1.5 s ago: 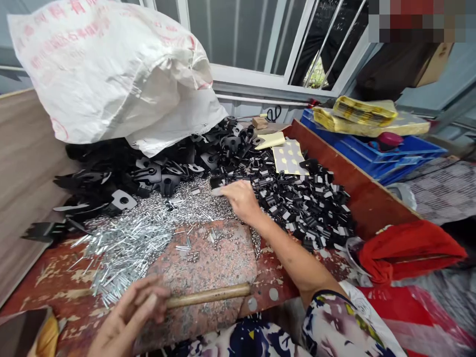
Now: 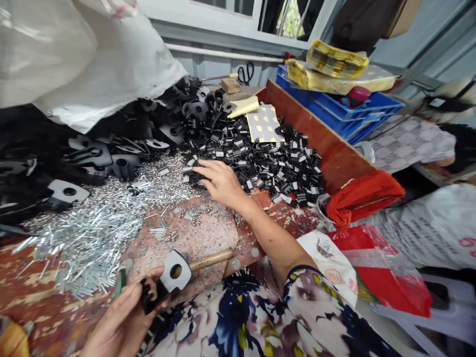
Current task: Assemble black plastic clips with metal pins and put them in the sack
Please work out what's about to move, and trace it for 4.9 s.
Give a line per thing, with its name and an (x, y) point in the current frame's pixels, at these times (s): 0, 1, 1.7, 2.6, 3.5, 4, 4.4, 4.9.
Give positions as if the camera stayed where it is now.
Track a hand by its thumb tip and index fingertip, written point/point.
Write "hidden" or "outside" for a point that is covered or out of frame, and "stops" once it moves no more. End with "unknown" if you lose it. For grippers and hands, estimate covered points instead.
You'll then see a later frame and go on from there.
black clip plate with round hole: (167, 280) (170, 273) (177, 254) (182, 254) (106, 293) (93, 305) (109, 293) (69, 348)
small black clip lever: (192, 176) (214, 230) (180, 259) (184, 258) (92, 316) (89, 326) (107, 312) outside
thin metal pin: hidden hidden hidden hidden (133, 211) (87, 314) (98, 310) (92, 341)
left hand: (142, 282)/(149, 274) (162, 283)/(162, 287) (175, 262)/(185, 266) (182, 258)/(181, 270) (88, 309)/(93, 320) (73, 308)/(96, 307) (90, 302)/(110, 298) outside/(63, 354)
right hand: (204, 179)/(195, 169) (211, 231)/(205, 231) (191, 247)/(173, 252) (195, 246)/(192, 247) (146, 215)/(143, 220) (94, 302)/(95, 313) (106, 307)/(112, 315) (117, 314)/(110, 328)

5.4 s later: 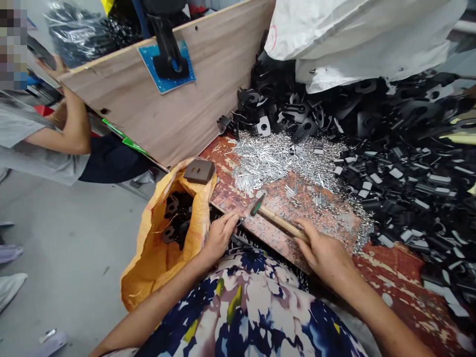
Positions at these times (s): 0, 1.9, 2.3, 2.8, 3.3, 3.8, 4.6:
wooden-handled hammer: (284, 225) (356, 244) stops
black clip plate with round hole: hidden (391, 143) (315, 216) (292, 215) (282, 208) (324, 229) (313, 222)
small black clip lever: hidden hidden hidden (374, 204) (344, 239) (344, 228) (305, 225)
right hand: (300, 240)/(294, 227) (398, 146)/(391, 130) (318, 213)/(309, 190) (393, 205)/(377, 198) (358, 250)/(342, 233) (353, 235)/(346, 226) (359, 223)/(348, 214)

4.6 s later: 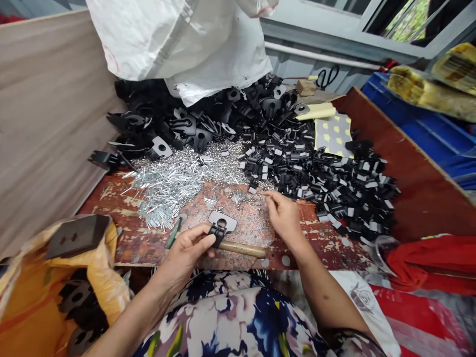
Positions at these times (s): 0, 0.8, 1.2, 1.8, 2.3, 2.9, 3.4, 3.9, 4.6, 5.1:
wooden-handled hammer: (222, 245) (222, 245) (222, 245) (222, 245) (222, 245) (222, 245) (222, 245) (222, 245) (222, 245) (208, 248)
black clip plate with round hole: (220, 227) (208, 232) (192, 228) (178, 223) (175, 241) (172, 269) (166, 276) (159, 274) (157, 302) (152, 282)
small black clip lever: (217, 233) (200, 244) (187, 238) (167, 234) (166, 253) (170, 280) hidden hidden hidden hidden
thin metal pin: hidden hidden hidden (198, 199) (189, 218) (171, 276) hidden hidden hidden hidden
left hand: (220, 238)/(219, 244) (215, 242)/(205, 257) (189, 236)/(184, 249) (159, 219)/(171, 226) (161, 240)/(166, 244) (161, 266)/(169, 261) (161, 274)/(162, 277) (160, 277)/(153, 293) (164, 311)/(156, 282) (148, 269)/(157, 273)
right hand: (262, 204)/(255, 200) (224, 251)/(203, 237) (213, 192)/(210, 196) (211, 200)/(197, 195) (193, 222)/(193, 210) (181, 267)/(171, 274) (152, 301)/(158, 306) (164, 292)/(160, 298) (171, 309)/(158, 314) (219, 248)/(221, 241)

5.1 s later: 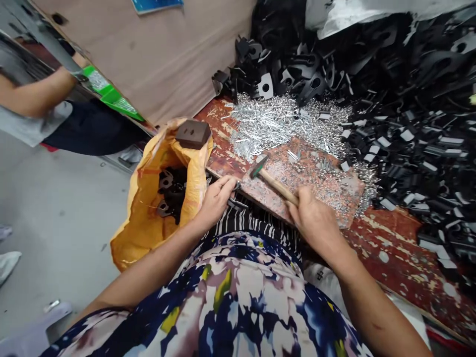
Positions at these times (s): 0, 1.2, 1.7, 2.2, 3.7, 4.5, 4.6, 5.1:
wooden-handled hammer: (286, 193) (286, 193) (306, 186) stops
black clip plate with round hole: (233, 193) (186, 185) hidden hidden hidden hidden hidden hidden
black clip plate with round hole: hidden hidden hidden (306, 70) (263, 192) (280, 185) stops
small black clip lever: hidden hidden hidden hidden (362, 147) (305, 179) (301, 183) (306, 186)
left hand: (235, 181)/(236, 190) (181, 171)/(188, 171) (201, 183)/(204, 181) unknown
right hand: (290, 201)/(292, 196) (287, 200)/(281, 190) (295, 192)/(291, 181) (304, 97)/(294, 100) (358, 156)/(352, 149) (305, 186)/(298, 175) (305, 189)/(298, 176) (349, 178)/(341, 180)

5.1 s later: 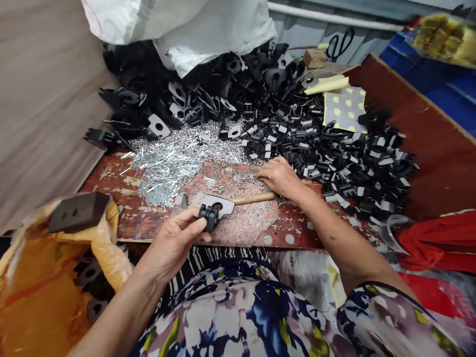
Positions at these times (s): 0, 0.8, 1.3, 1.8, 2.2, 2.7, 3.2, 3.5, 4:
black clip plate with round hole: (215, 210) (222, 213) (226, 224) (225, 221) (227, 210) (218, 212) (219, 211) (218, 211) (190, 248)
small black clip lever: (209, 216) (222, 221) (214, 232) (210, 227) (200, 222) (188, 238) (193, 235) (191, 235) (165, 261)
thin metal pin: hidden hidden hidden (250, 174) (236, 199) (192, 230) (196, 227) (189, 239) (177, 259)
left hand: (211, 220)/(209, 219) (227, 223)/(217, 237) (220, 230)/(213, 242) (212, 221)/(213, 227) (191, 214)/(202, 217) (185, 218)/(192, 225) (189, 219)/(198, 223) (196, 218)/(197, 226) (171, 267)/(165, 247)
right hand: (262, 175)/(258, 179) (229, 224)/(225, 227) (254, 171)/(246, 175) (253, 174)/(252, 171) (232, 203)/(235, 203) (196, 226)/(193, 230) (202, 226)/(201, 229) (201, 230)/(197, 237) (192, 244)/(186, 250)

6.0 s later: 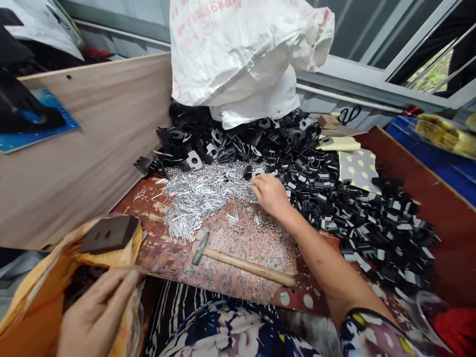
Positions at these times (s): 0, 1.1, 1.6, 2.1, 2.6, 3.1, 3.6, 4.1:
black clip plate with round hole: (255, 173) (225, 253) (224, 260) (249, 243) (248, 251) (243, 251) (250, 255) (234, 242)
small black clip lever: hidden hidden (281, 191) (258, 249) (257, 262) (252, 262) (260, 267) (234, 251)
left hand: (150, 273)/(155, 272) (229, 254)/(229, 256) (225, 262)/(225, 262) (260, 256)/(259, 259) (257, 267)/(258, 269) (255, 267)/(254, 270) (266, 287)/(259, 297) (240, 249)/(231, 261)
right hand: (250, 190)/(249, 190) (291, 193)/(283, 193) (282, 195)/(279, 187) (265, 240)/(251, 237) (262, 270)/(249, 256) (283, 236)/(282, 238) (266, 288)/(268, 287) unknown

